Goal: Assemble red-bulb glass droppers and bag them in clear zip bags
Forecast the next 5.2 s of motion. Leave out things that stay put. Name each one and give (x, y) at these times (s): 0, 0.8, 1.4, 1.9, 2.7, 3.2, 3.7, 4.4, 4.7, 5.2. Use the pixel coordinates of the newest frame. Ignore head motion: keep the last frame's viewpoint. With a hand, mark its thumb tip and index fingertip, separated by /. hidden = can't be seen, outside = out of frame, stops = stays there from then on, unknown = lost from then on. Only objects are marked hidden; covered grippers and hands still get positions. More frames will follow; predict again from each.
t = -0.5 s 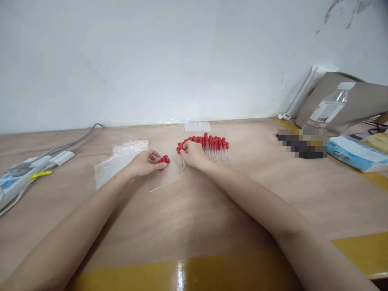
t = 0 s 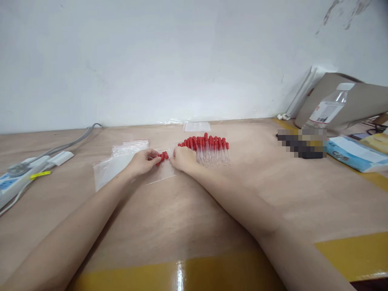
red rubber bulb: (158, 156) (158, 151) (177, 159) (190, 168) (193, 176) stops
clear glass dropper tube: hidden hidden (196, 160) (202, 167) (204, 175) stops
left hand: (162, 159)/(160, 158) (161, 153)/(159, 152) (179, 162)/(181, 157) (191, 171)/(193, 168) (196, 178)/(198, 177) (197, 181)/(199, 178) (198, 181)/(201, 178) (197, 180)/(198, 177) (199, 183)/(200, 180) (196, 182)/(198, 169)
right hand: (173, 157)/(175, 156) (171, 159)/(176, 158) (201, 162)/(201, 163) (213, 171)/(207, 169) (211, 175)/(207, 175) (210, 178)/(207, 180) (205, 179)/(205, 182) (207, 177)/(209, 181) (207, 179)/(211, 185) (207, 177)/(209, 179)

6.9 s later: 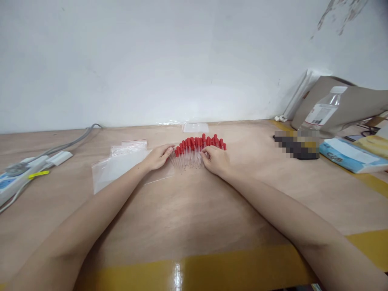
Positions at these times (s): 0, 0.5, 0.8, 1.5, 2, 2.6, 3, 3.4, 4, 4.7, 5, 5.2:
red rubber bulb: hidden (162, 157) (162, 157) (184, 173) (187, 174) (188, 173) (189, 178) (188, 178) (188, 179) (168, 140) (178, 140) hidden
clear glass dropper tube: hidden hidden hidden (200, 165) (198, 171) (197, 172) (197, 176) (197, 177) (196, 179) (175, 158) (182, 156) hidden
left hand: (173, 148)/(176, 147) (165, 161)/(164, 155) (168, 161)/(165, 156) (177, 176)/(184, 171) (188, 175)/(190, 174) (189, 175)/(193, 172) (192, 180)/(195, 180) (192, 181)/(194, 179) (191, 182)/(193, 181) (175, 143)/(172, 136) (186, 145)/(179, 140) (179, 142)/(174, 142)
right hand: (203, 153)/(202, 155) (175, 162)/(177, 161) (169, 162)/(175, 157) (206, 165)/(202, 163) (207, 175)/(201, 172) (206, 175)/(200, 172) (204, 176)/(201, 176) (202, 177)/(204, 179) (197, 178)/(200, 183) (208, 169)/(206, 163) stops

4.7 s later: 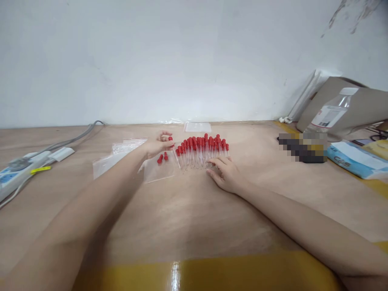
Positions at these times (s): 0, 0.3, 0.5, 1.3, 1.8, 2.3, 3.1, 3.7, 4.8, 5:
red rubber bulb: (170, 139) (180, 139) hidden hidden hidden hidden hidden hidden hidden hidden
red rubber bulb: (160, 159) (160, 159) (160, 159) (160, 160) (158, 155) (182, 166) (186, 173) (190, 181) stops
clear glass dropper tube: hidden hidden hidden hidden (181, 172) (193, 182) (198, 174) (198, 178) stops
left hand: (177, 142)/(174, 134) (188, 144)/(181, 140) (181, 141)/(176, 141) (168, 152)/(165, 157) (160, 157)/(158, 152) (183, 170)/(185, 168) (188, 175)/(190, 174) (193, 182)/(196, 182) stops
right hand: (210, 170)/(207, 163) (210, 171)/(207, 164) (210, 171)/(206, 165) (204, 173)/(203, 174) (183, 179)/(188, 180) (201, 183)/(205, 183) (206, 176)/(203, 175) (204, 176)/(203, 176) (199, 179)/(201, 181) (197, 178)/(195, 179)

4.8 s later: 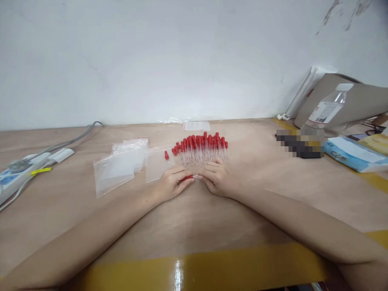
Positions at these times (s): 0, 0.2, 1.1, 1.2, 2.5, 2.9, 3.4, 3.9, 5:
red rubber bulb: (167, 155) (167, 155) (167, 155) (167, 155) (183, 172) (185, 170) (186, 174) (187, 176) (188, 169)
left hand: (193, 180)/(195, 178) (193, 179)/(194, 177) (184, 143)/(177, 137) (178, 141)/(170, 139) (189, 175)/(190, 173) (190, 174)/(191, 172) (192, 177)/(193, 176) (191, 180)/(192, 176) (184, 174)/(183, 158)
right hand: (200, 176)/(202, 179) (198, 175)/(195, 176) (206, 170)/(204, 163) (206, 171)/(204, 168) (203, 173)/(206, 174) (202, 172)/(205, 173) (202, 172)/(203, 176) (204, 175)/(204, 177) (200, 172)/(205, 179)

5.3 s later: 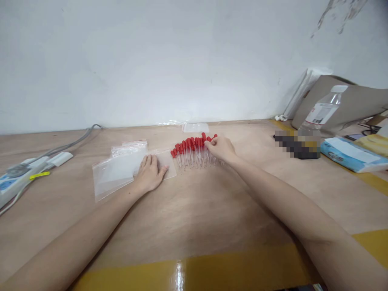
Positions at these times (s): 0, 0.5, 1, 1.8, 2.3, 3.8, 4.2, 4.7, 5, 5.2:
clear zip bag: (161, 165) (158, 163) (207, 191) (206, 187) (206, 186) (203, 186) (204, 185) stops
red-bulb glass dropper: (226, 152) (226, 152) (226, 152) (226, 152) (226, 152) (236, 158) (220, 174) (207, 190) stops
left hand: (166, 165)/(155, 156) (160, 163)/(160, 166) (191, 197)/(203, 186) (190, 192)/(199, 182) (189, 196)/(196, 182) (185, 199)/(190, 184) (186, 203)/(191, 180) (187, 203)/(195, 182) (184, 199)/(194, 188) (184, 196)/(196, 190)
right hand: (207, 142)/(213, 152) (206, 145)/(215, 154) (221, 167)/(224, 171) (221, 183)/(216, 183) (226, 204)/(211, 190) (241, 141)/(243, 142) (231, 167)/(233, 166) (220, 189)/(219, 188) (228, 161)/(229, 163) (223, 144)/(224, 142)

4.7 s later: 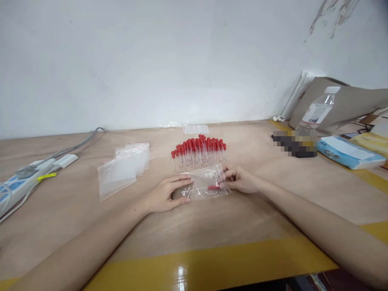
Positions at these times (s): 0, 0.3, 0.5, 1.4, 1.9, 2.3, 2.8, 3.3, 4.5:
red-bulb glass dropper: (225, 152) (225, 152) (224, 150) (235, 160) (214, 180) (206, 184) stops
red-bulb glass dropper: hidden hidden hidden hidden hidden (221, 148) (222, 148) (236, 152) (207, 179)
left hand: (189, 200)/(195, 180) (186, 197)/(195, 187) (185, 194)/(196, 188) (184, 194)/(196, 189) (187, 194)/(195, 181) (187, 194)/(195, 183) (186, 192)/(186, 191) (186, 195)/(195, 184) (187, 195)/(195, 177)
right hand: (220, 186)/(219, 186) (228, 160)/(228, 162) (222, 144)/(223, 142) (241, 144)/(240, 144) (224, 178)/(226, 177) (223, 168)/(223, 168) (219, 141)/(221, 140) (240, 137)/(243, 138) (218, 177)/(218, 179)

